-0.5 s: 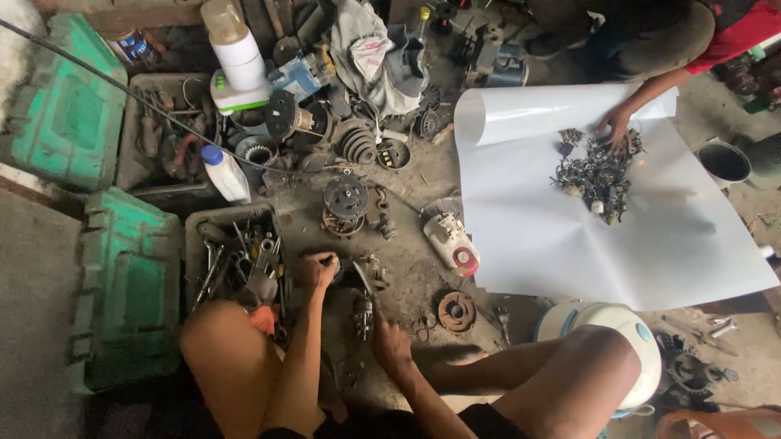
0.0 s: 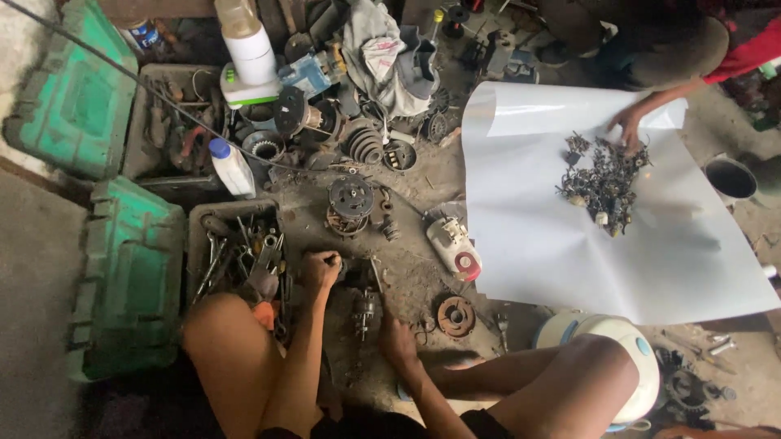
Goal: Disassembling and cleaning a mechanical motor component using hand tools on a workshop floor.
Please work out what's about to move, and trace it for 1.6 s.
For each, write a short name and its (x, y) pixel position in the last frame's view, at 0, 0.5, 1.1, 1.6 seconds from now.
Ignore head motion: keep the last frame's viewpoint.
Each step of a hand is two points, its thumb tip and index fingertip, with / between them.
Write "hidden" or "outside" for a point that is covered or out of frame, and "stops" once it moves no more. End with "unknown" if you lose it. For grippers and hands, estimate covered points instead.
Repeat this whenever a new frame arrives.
right hand: (385, 323)/(385, 312) (379, 314)/(383, 309) (383, 307)/(382, 279) (376, 300)/(377, 280)

